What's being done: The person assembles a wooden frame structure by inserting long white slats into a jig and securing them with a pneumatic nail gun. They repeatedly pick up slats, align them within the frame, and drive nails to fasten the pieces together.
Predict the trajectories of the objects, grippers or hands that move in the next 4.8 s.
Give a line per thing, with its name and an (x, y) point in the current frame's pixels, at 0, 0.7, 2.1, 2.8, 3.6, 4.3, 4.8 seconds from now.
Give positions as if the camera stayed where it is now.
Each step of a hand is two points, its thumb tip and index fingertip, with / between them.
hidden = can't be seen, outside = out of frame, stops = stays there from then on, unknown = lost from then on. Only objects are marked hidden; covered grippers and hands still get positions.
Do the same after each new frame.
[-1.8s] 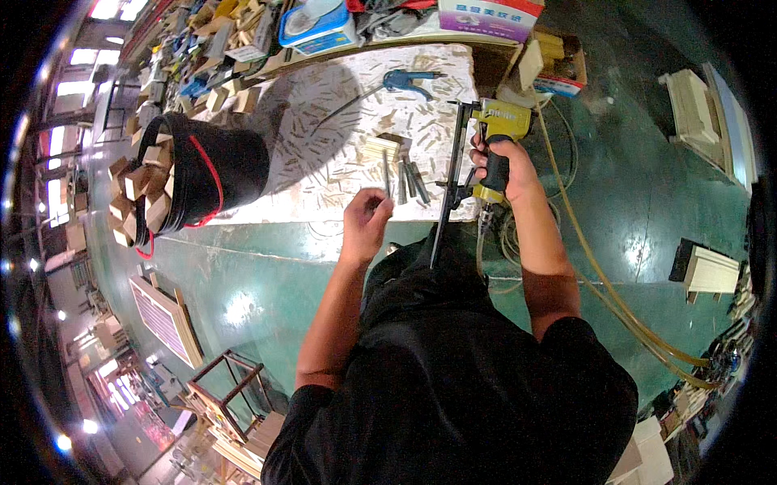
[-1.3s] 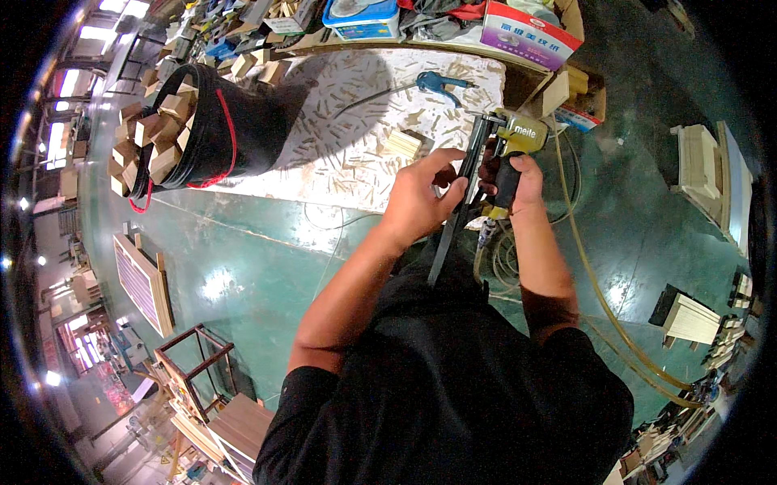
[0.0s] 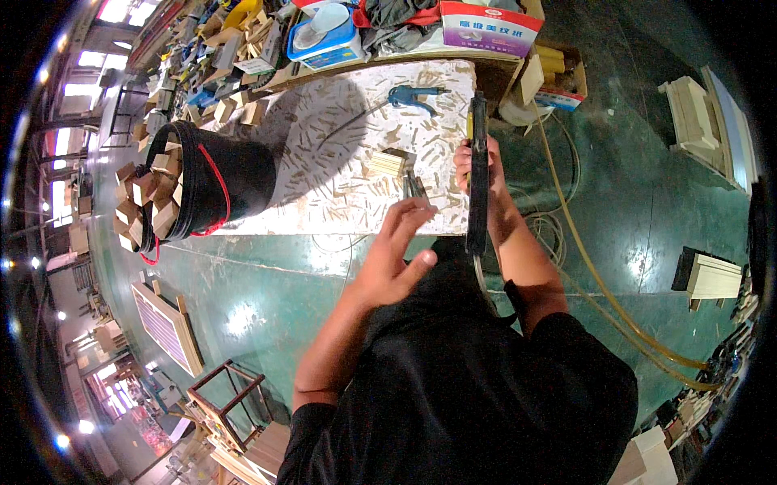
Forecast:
yellow pneumatic nail gun: (478, 152) (454, 129) (358, 339) (382, 375) outside outside outside
left hand: (435, 255)/(433, 211) (457, 269)/(452, 203) (368, 378)/(372, 372) outside outside stops
right hand: (486, 136)/(466, 144) (472, 123)/(458, 136) (366, 347)/(364, 340) (381, 377)/(383, 372) outside outside outside

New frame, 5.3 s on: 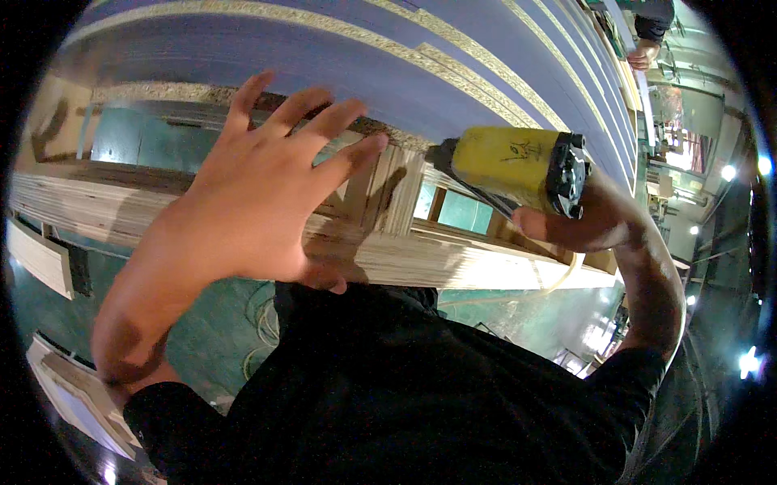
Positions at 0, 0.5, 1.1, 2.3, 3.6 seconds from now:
yellow pneumatic nail gun: (515, 170) (631, 261) (611, 242) (604, 244) (602, 247)
left hand: (326, 270)/(376, 133) (451, 235)/(471, 159) (545, 284)/(579, 250) (549, 280)/(568, 245) (546, 280)/(579, 240)
right hand: (526, 219)/(510, 169) (614, 277)/(621, 257) (611, 263)/(617, 237) (606, 265)/(605, 233) (606, 269)/(609, 236)

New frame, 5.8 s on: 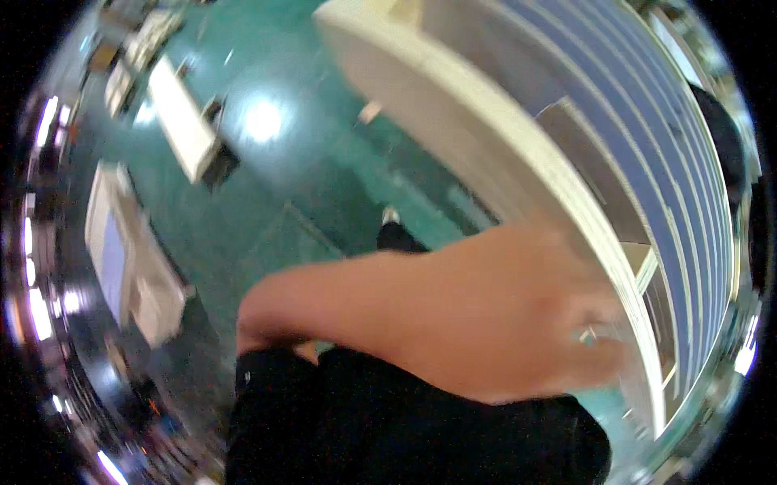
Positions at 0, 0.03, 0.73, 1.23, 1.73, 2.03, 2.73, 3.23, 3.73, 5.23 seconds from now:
yellow pneumatic nail gun: hidden hidden hidden hidden (316, 157) (306, 134) (299, 146) (281, 174) outside outside
left hand: (565, 372)/(571, 345) (538, 347)/(540, 322) (228, 12)/outside (255, 8)/(263, 3) (443, 7)/(479, 10) (456, 13)/(484, 17) (465, 13)/(489, 23) outside outside outside
right hand: (489, 334)/(491, 332) (484, 332)/(486, 331) (381, 223)/(389, 226) (276, 231)/(279, 237) (301, 153)/(311, 161) (291, 129)/(298, 137) (287, 140)/(296, 149) (278, 160)/(284, 169) outside outside

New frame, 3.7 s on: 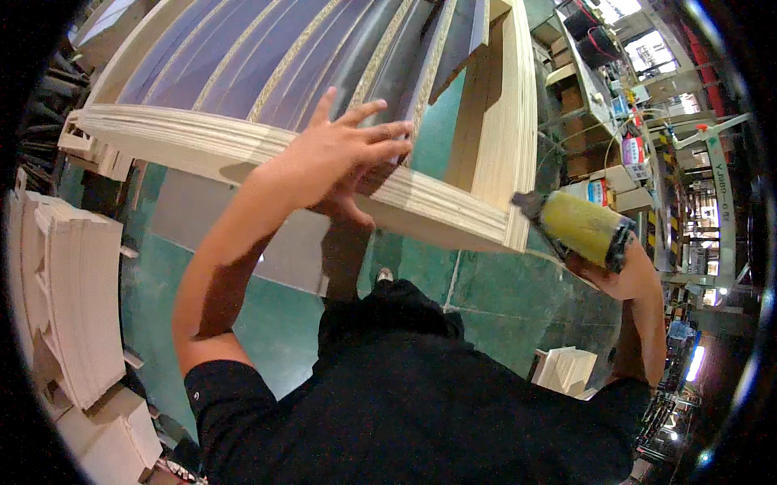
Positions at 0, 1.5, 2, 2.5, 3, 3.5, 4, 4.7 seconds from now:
yellow pneumatic nail gun: (579, 228) (472, 157) (500, 144) (403, 114) (396, 117) (403, 120) (435, 129) (302, 78)
left hand: (359, 222)/(405, 144) (366, 199)/(409, 146) (344, 181)/(384, 117) (333, 178)/(361, 122) (338, 178)/(363, 121) (337, 177)/(360, 124) (323, 184)/(355, 118) (258, 158)/(286, 87)
right hand: (574, 269)/(576, 217) (486, 201)/(464, 163) (514, 195)/(490, 143) (427, 161)/(388, 125) (412, 157)/(386, 129) (420, 162)/(386, 136) (434, 178)/(413, 142) (311, 117)/(295, 95)

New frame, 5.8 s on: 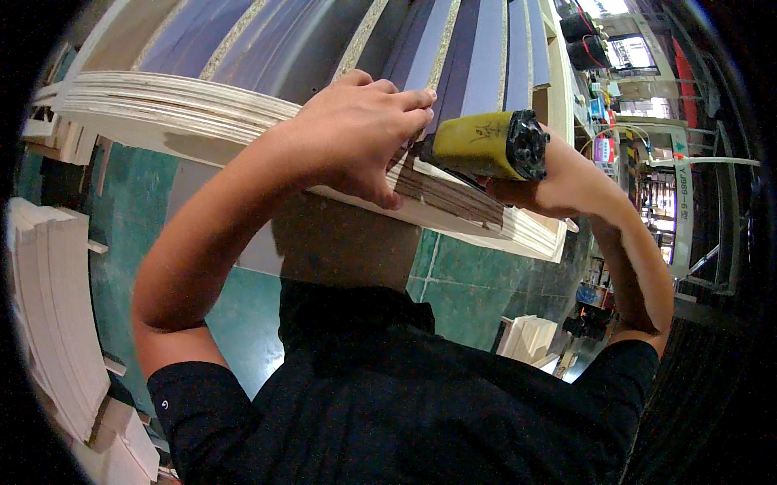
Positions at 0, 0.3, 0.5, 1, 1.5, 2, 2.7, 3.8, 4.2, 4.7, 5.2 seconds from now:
yellow pneumatic nail gun: (483, 147) (502, 122) (450, 98) (399, 89) (408, 96) (419, 62) (264, 41) (267, 14) (174, 6) (163, 15) (198, 29)
left hand: (385, 187)/(420, 111) (339, 158)/(387, 72) (301, 158)/(347, 79) (306, 167)/(358, 88) (308, 166)/(358, 87) (203, 129)/(238, 27) (221, 138)/(254, 54) (176, 134)/(208, 26) (155, 119)/(186, 39) (151, 122)/(184, 43) unknown
right hand: (497, 192)/(470, 152) (509, 176)/(493, 135) (463, 149)/(434, 116) (414, 144)/(376, 109) (423, 149)/(384, 118) (429, 115)/(396, 69) (277, 86)/(246, 66) (266, 70)/(257, 43) (173, 56)/(158, 35) (159, 63)/(150, 44) (222, 52)/(191, 54)

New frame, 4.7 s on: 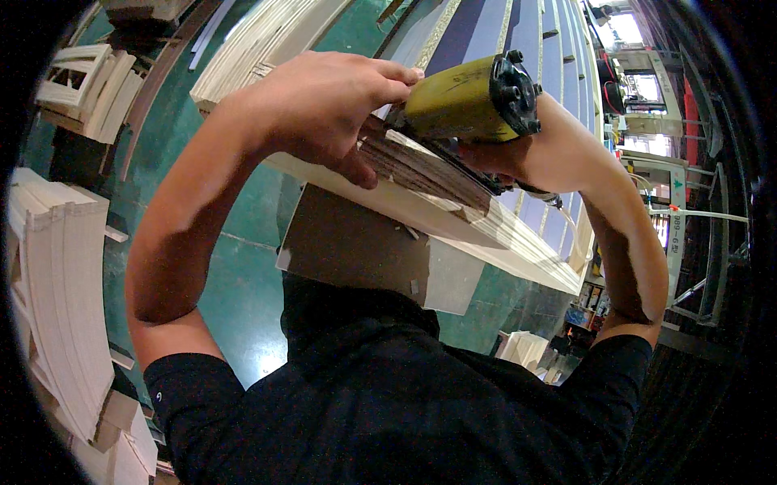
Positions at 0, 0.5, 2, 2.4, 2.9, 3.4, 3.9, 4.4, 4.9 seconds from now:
yellow pneumatic nail gun: (467, 102) (462, 117) (466, 101) (501, 128) (530, 350) (467, 352) (512, 316) (567, 241) (571, 171)
left hand: (360, 165)/(414, 102) (364, 46)/(418, 1) (353, 165)/(391, 95) (349, 159)/(379, 99) (293, 168)/(314, 111) (518, 317)/(522, 319) (515, 304)/(522, 297) (560, 240)/(568, 232) (588, 173)/(588, 158)
right hand: (467, 157)/(434, 114) (492, 163)/(453, 139) (457, 157)/(436, 115) (504, 182)/(478, 134) (525, 374)/(522, 349) (461, 352)/(461, 350) (509, 318)/(509, 314) (570, 254)/(564, 240) (574, 178)/(569, 170)

